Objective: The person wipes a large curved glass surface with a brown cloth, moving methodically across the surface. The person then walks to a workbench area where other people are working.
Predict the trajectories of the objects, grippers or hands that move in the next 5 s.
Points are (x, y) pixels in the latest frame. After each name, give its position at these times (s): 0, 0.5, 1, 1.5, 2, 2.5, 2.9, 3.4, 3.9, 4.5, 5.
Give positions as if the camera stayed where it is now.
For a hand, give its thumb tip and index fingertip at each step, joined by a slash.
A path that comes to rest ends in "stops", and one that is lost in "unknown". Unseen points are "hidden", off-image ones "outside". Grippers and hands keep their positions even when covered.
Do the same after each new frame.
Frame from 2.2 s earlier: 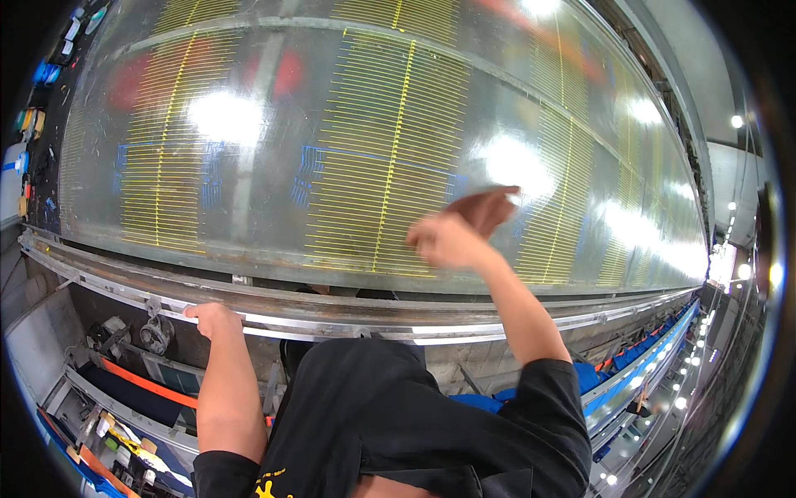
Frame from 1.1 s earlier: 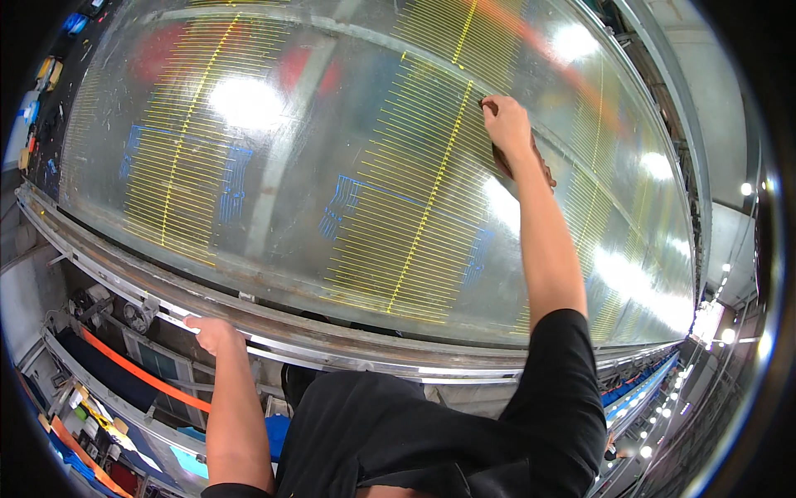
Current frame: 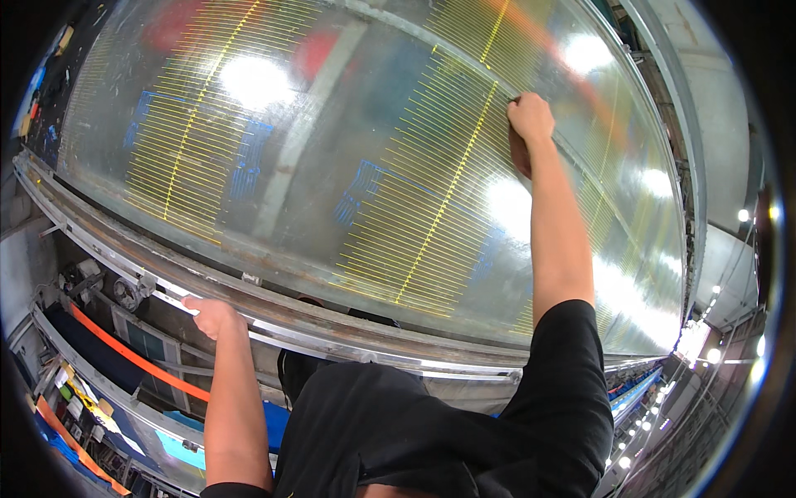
brown cloth: (519, 149) (519, 150) (523, 152) (525, 151) (526, 151) (504, 142) (546, 154) (541, 161) (535, 167) (405, 371) (393, 341)
left hand: (182, 298)/(210, 312) (182, 299)/(209, 312) (182, 301)/(209, 313) (182, 300)/(209, 314) (181, 298)/(209, 313) (180, 300)/(209, 312) (193, 298)/(218, 311) (197, 285)/(217, 297) (184, 296)/(211, 307) (185, 295)/(212, 304) (185, 293)/(213, 297)
right hand: (515, 105)/(516, 103) (510, 106)/(513, 105) (513, 102)/(517, 98) (511, 107)/(510, 104) (514, 104)/(515, 102) (485, 92)/(488, 90) (483, 95)/(492, 93) (519, 108)/(521, 107) (536, 145)/(566, 129) (417, 357)/(392, 355) (409, 346)/(391, 329)

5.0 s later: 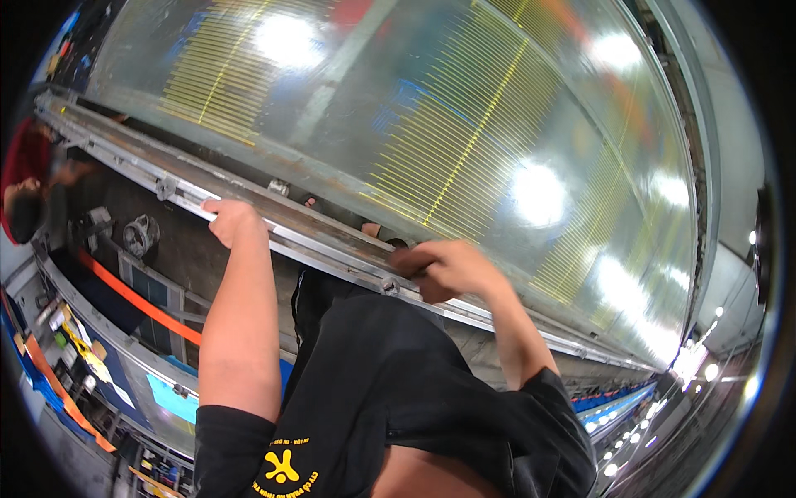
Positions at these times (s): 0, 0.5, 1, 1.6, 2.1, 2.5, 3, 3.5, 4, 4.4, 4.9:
brown cloth: (417, 266) (489, 285) (440, 238) (435, 231) (429, 247) (425, 235) (448, 242) (316, 295) (126, 302) (136, 292) (68, 253)
left hand: (204, 204)/(230, 216) (204, 201)/(228, 211) (205, 202)/(228, 213) (204, 201)/(228, 215) (203, 201)/(227, 213) (205, 204)/(229, 217) (207, 203)/(227, 218) (247, 244)/(250, 231) (159, 295)/(156, 280) (124, 305)/(129, 291) (58, 265)/(68, 238)
right hand: (434, 272)/(416, 254) (522, 282)/(510, 247) (426, 201)/(431, 187) (425, 177)/(427, 170) (422, 221)/(424, 212) (417, 222)/(418, 206) (448, 206)/(454, 185) (305, 285)/(290, 247) (102, 319)/(106, 301) (144, 256)/(151, 255) (67, 266)/(82, 246)

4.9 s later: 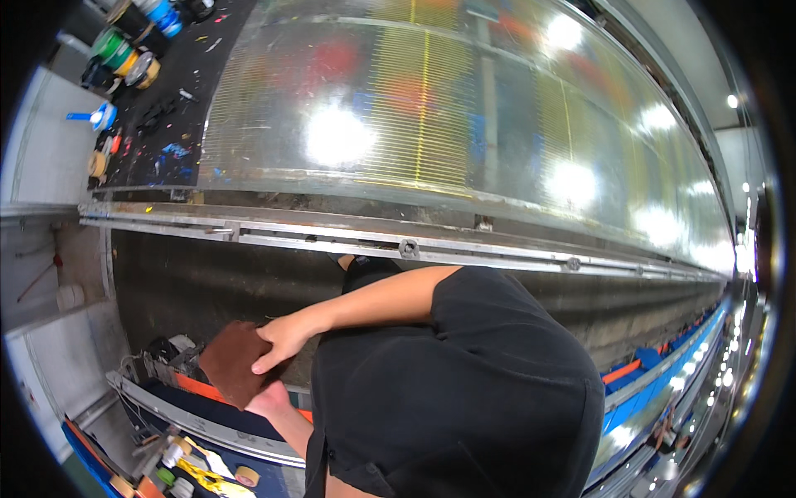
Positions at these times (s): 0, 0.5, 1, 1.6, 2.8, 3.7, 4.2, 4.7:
brown cloth: (236, 361) (279, 284) (451, 295) (557, 264) (596, 265) (594, 269) (596, 266) (596, 277)
left hand: (220, 380)/(222, 347) (234, 302)/(251, 259) (382, 307)/(376, 279) (526, 276)/(511, 257) (600, 253)/(609, 261) (597, 252)/(606, 262) (604, 258)/(607, 273) (605, 263)/(607, 278)
right hand: (258, 372)/(256, 349) (346, 274)/(340, 281) (546, 259)/(519, 237) (593, 231)/(587, 213) (570, 203)/(573, 194) (570, 210)/(566, 198) (570, 213)/(566, 200) (568, 230)/(563, 218)

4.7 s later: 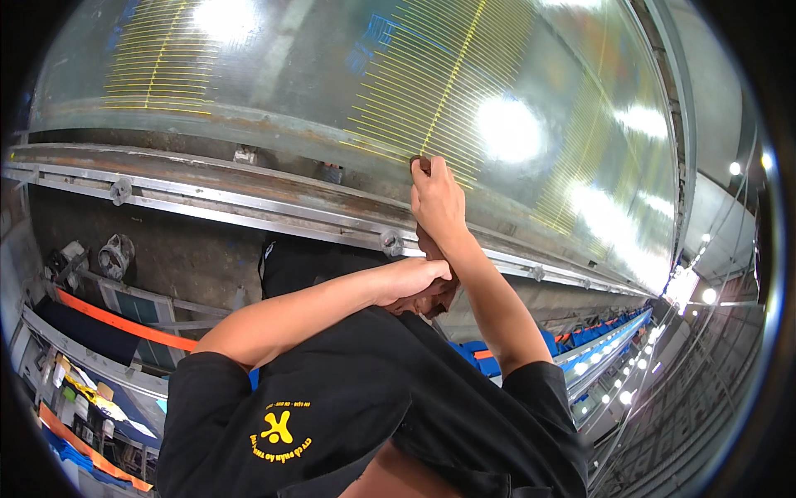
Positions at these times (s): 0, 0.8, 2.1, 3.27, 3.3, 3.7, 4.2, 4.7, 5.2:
brown cloth: (432, 276) (474, 303) (426, 253) (431, 236) (433, 249) (428, 249) (449, 272) (445, 225) (390, 240)
left hand: (454, 263)/(449, 288) (473, 283)/(439, 289) (417, 213)/(440, 230) (425, 199)/(447, 221) (424, 206)/(446, 227) (417, 205)/(444, 223) (436, 231)/(464, 251) (428, 215)/(453, 230) (377, 206)/(400, 200)
right hand: (417, 183)/(413, 164) (488, 233)/(477, 225) (412, 170)/(406, 144) (412, 152)/(407, 130) (407, 163)/(401, 141) (387, 166)/(385, 142) (393, 190)/(381, 176) (452, 143)/(455, 130) (356, 149)/(352, 132)

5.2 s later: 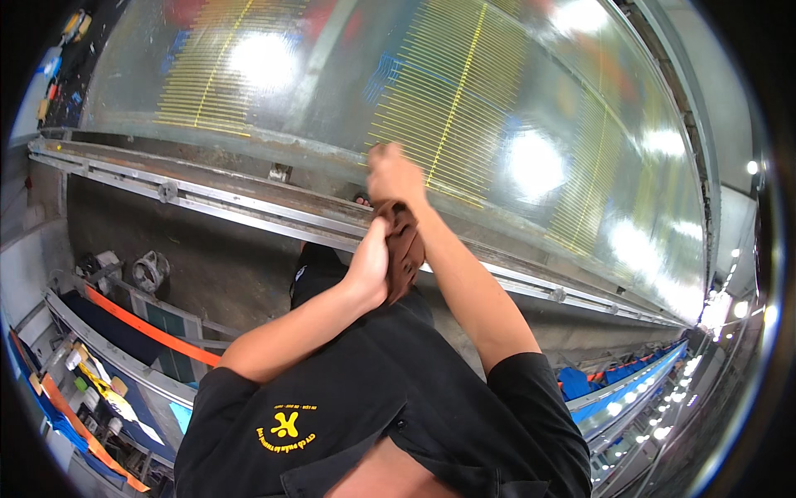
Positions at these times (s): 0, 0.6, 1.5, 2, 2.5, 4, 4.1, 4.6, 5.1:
brown cloth: (402, 249) (436, 258) (258, 229) (90, 255) hidden (48, 127) (48, 127) hidden hidden
left hand: (390, 218)/(412, 215) (413, 248)/(420, 239) (248, 229)/(263, 218) (112, 284)/(117, 277) (209, 315)/(216, 314) (144, 241)/(152, 260) (143, 235)/(152, 257) (146, 241)/(149, 261) (146, 250)/(149, 265)
right hand: (376, 174)/(373, 160) (479, 196)/(487, 194) (250, 163)/(257, 146) (66, 229)/(70, 190) unknown

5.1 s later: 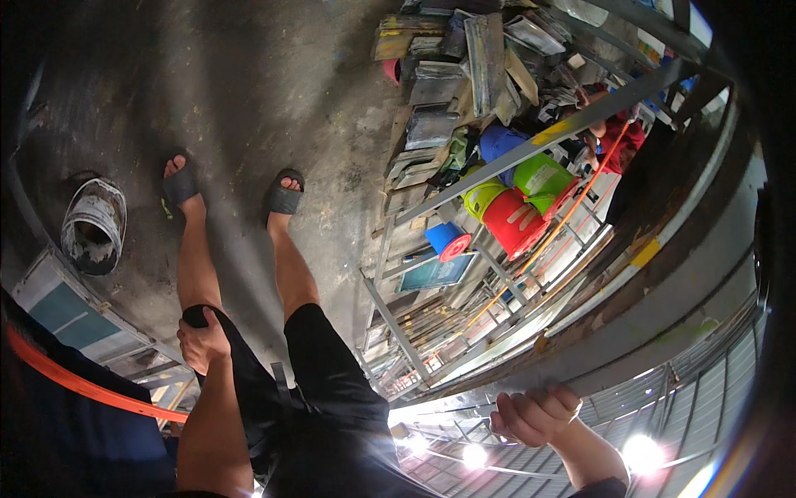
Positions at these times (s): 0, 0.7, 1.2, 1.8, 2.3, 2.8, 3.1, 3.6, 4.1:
right hand: (497, 416)/(501, 404) (498, 405)/(501, 397) (493, 403)/(504, 394) (502, 403)/(504, 395) (502, 408)/(505, 396) (502, 406)/(507, 397) (505, 404)/(508, 396) (504, 403)/(506, 395) (484, 366)/(495, 368)

